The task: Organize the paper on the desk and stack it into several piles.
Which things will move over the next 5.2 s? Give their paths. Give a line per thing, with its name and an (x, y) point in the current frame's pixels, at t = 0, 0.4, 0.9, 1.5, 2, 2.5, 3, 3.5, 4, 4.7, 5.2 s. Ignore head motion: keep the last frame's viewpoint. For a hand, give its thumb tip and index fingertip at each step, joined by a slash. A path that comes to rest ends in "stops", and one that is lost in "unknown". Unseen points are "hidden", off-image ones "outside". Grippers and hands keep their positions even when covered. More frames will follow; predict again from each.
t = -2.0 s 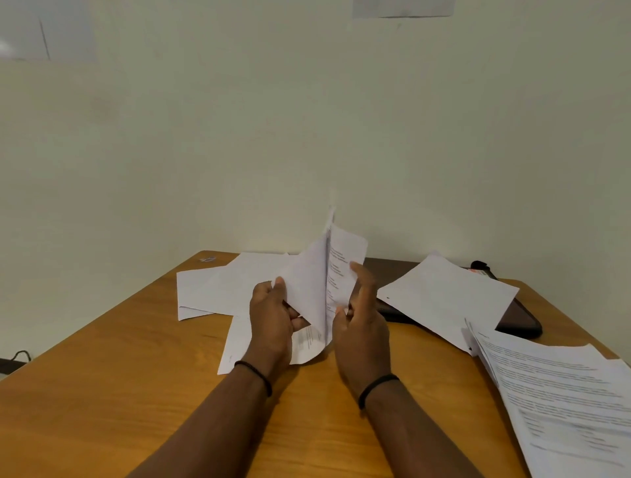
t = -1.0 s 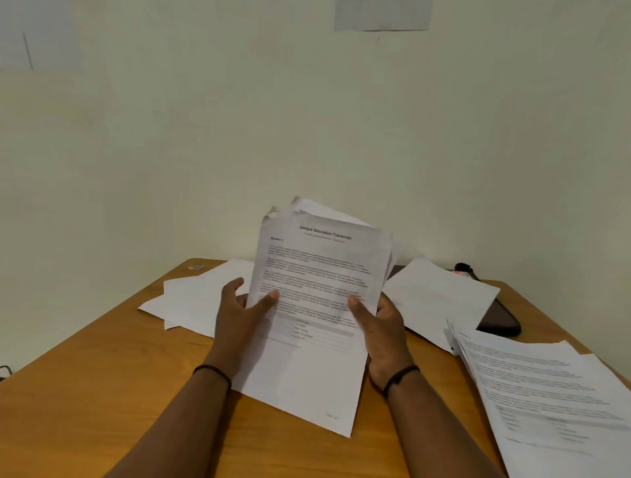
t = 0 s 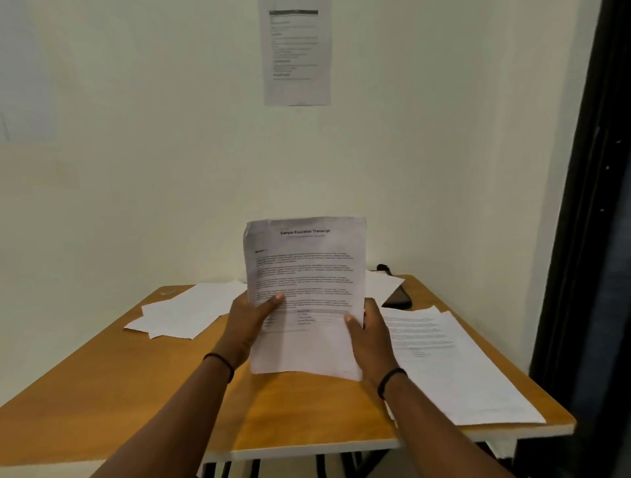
thin bundle of printed sheets: (307, 296) (399, 311) (404, 369) (384, 324) stops
printed sheet with punched corners: (382, 286) (382, 286) (382, 286) (382, 286) (297, 277) (265, 308) (248, 286) (275, 348) (268, 353) (258, 340) (258, 340)
printed white sheet: (185, 309) (185, 309) (185, 309) (185, 309) (185, 309) (185, 309) (185, 309) (185, 309) (185, 309) (213, 302) (240, 258)
left hand: (283, 294)/(279, 287) (365, 295)/(365, 302) (330, 326)/(321, 342) (258, 311)/(254, 324) (242, 285)/(258, 298) (245, 305)/(245, 299) (208, 296)/(237, 299) (253, 314)/(260, 315) (216, 321)/(189, 313) (211, 317)/(205, 313) (225, 288)/(228, 281)
right hand: (347, 312)/(348, 305) (440, 303)/(449, 297) (411, 321)/(403, 318) (322, 314)/(320, 317) (293, 286)/(298, 274) (262, 314)/(278, 291) (285, 295)/(274, 285) (300, 306)/(293, 301) (316, 302)/(306, 303) (313, 306)/(309, 319) (308, 292)/(305, 301)

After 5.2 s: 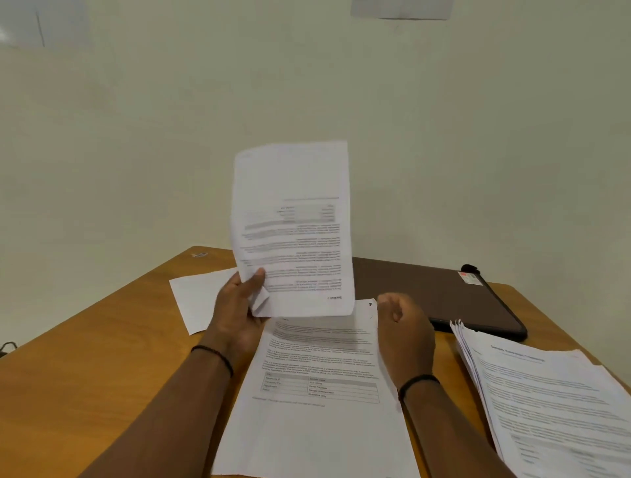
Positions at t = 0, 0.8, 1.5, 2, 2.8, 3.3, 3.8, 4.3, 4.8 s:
printed white sheet: (294, 232) (337, 300) (369, 300) (356, 335) (313, 368) (320, 368) stops
printed white sheet: (200, 298) (200, 298) (200, 298) (200, 298) (200, 298) (248, 290) (276, 237) (313, 245) (427, 322)
left hand: (267, 272)/(272, 262) (264, 292)/(274, 294) (274, 263)/(309, 288) (309, 322)/(316, 319) (278, 305)/(263, 295) (257, 306)/(236, 299) (222, 266)/(224, 271) (264, 274)/(273, 272) (303, 294)/(301, 296)
right hand: (384, 297)/(378, 309) (393, 307)/(377, 287) (350, 309)/(359, 314) (306, 320)/(308, 336) (344, 316)/(344, 310) (328, 332)/(329, 336) (339, 321)/(334, 328) (351, 293)/(373, 274) (347, 301)/(353, 248)

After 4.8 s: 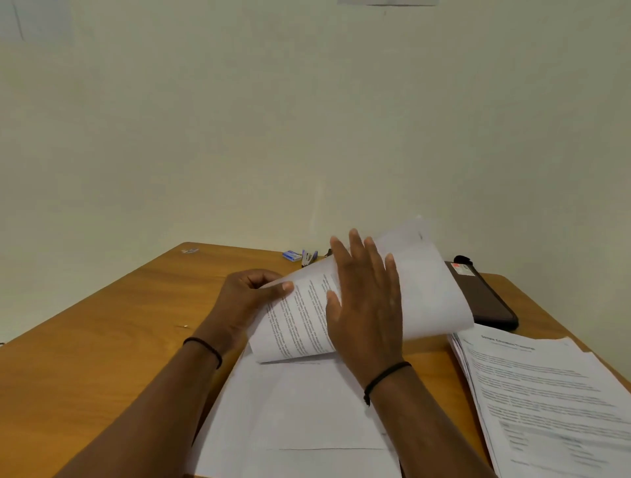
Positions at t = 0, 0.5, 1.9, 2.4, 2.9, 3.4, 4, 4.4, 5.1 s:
thick stack of printed papers: hidden hidden hidden hidden hidden hidden outside (567, 418) (316, 318)
printed sheet with punched corners: (296, 463) (296, 463) hidden (283, 469) hidden hidden hidden hidden hidden
printed white sheet: (306, 399) (306, 399) (306, 446) (299, 416) hidden hidden hidden hidden hidden
printed white sheet: (365, 301) (321, 321) (310, 347) (296, 284) hidden hidden outside hidden hidden
left hand: (291, 288)/(289, 290) (276, 269)/(259, 243) (281, 316)/(273, 322) (279, 262)/(281, 246) (271, 272)/(273, 244) (383, 264)/(385, 248) (520, 400)/(502, 387) (504, 358)/(499, 330) (282, 249)/(284, 227)
right hand: (335, 294)/(339, 239) (329, 295)/(333, 305) (354, 320)/(365, 333) (346, 280)/(348, 269) (357, 299)/(364, 283) (487, 278)/(495, 271) (630, 420)/outside (620, 382)/(610, 362) (372, 277)/(380, 260)

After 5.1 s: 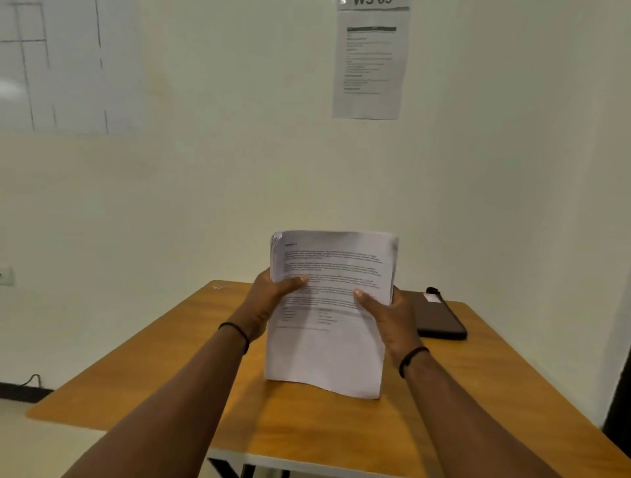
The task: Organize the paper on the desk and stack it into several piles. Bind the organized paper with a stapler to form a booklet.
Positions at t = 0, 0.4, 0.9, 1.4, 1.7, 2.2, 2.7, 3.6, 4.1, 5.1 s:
thick stack of printed papers: (328, 310) (324, 300) (325, 310) (327, 303) (330, 311) (333, 258) (354, 294) (337, 347) (358, 366) (371, 369)
left hand: (310, 279)/(308, 268) (297, 251)/(298, 246) (294, 254)/(302, 253) (297, 262)/(305, 265) (301, 295)/(306, 296) (306, 275)/(313, 265) (306, 282)/(305, 275) (307, 338)/(304, 338) (306, 345)/(299, 352) (289, 331)/(294, 343)
right hand: (355, 292)/(360, 284) (355, 264)/(362, 259) (358, 266)/(362, 264) (352, 280)/(357, 274) (349, 321)/(353, 309) (373, 293)/(377, 281) (403, 293)/(409, 290) (380, 361)/(391, 336) (282, 376)/(291, 379) (301, 345)/(300, 339)

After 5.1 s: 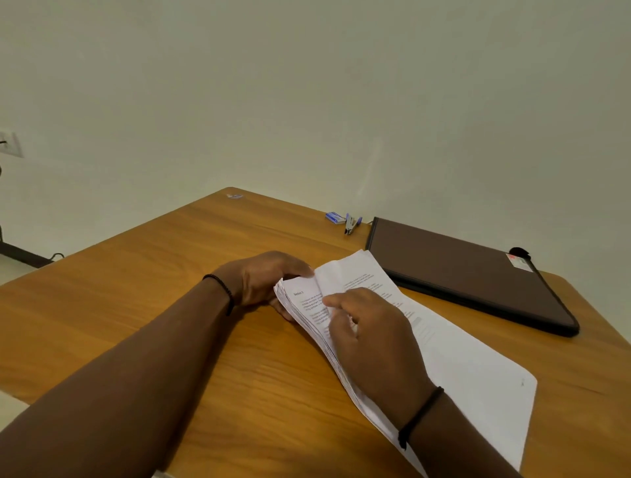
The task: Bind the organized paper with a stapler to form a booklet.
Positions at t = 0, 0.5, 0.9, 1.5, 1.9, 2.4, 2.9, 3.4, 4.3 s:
thick stack of printed papers: (424, 360) (426, 357) (435, 362) (419, 350) (399, 358) (414, 359) (417, 361) (419, 361) (419, 367)
left hand: (308, 274)/(313, 291) (318, 244)/(325, 291) (313, 273)/(319, 290) (314, 255)/(316, 282) (312, 251)/(316, 280) (336, 236)/(336, 285) (317, 285)/(322, 296) (320, 287)/(327, 296) (359, 274)/(366, 299)
right hand: (322, 309)/(323, 294) (313, 313)/(324, 320) (353, 296)/(346, 278) (315, 292)/(317, 301) (350, 278)/(359, 291) (348, 276)/(344, 293) (349, 287)/(361, 259) (347, 285)/(350, 289) (357, 277)/(356, 259)

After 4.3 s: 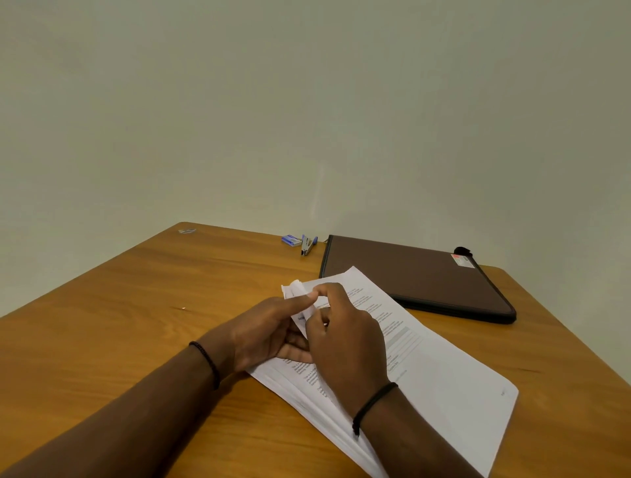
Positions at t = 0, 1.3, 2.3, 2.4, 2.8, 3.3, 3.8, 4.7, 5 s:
thick stack of printed papers: (394, 379) (304, 344) (304, 344) (304, 344) (355, 375) (388, 370) (397, 377) (389, 367) (392, 370)
loose batch of printed sheets: hidden (537, 380) outside (605, 416) (604, 419) (523, 397) stops
left hand: (318, 298)/(329, 321) (354, 258)/(360, 256) (470, 307)/(485, 324) (470, 289)/(474, 316) (338, 277)/(337, 290) (290, 306)/(264, 324) (274, 321)/(281, 332) (278, 297)/(285, 322) (277, 299)/(281, 322)
right hand: (315, 302)/(313, 283) (543, 213)/(593, 266) outside (614, 341)/(611, 342) (527, 332)/(533, 306) (269, 365)/(296, 352) (314, 331)/(302, 310) (288, 344)/(295, 357) (300, 333)/(311, 328)

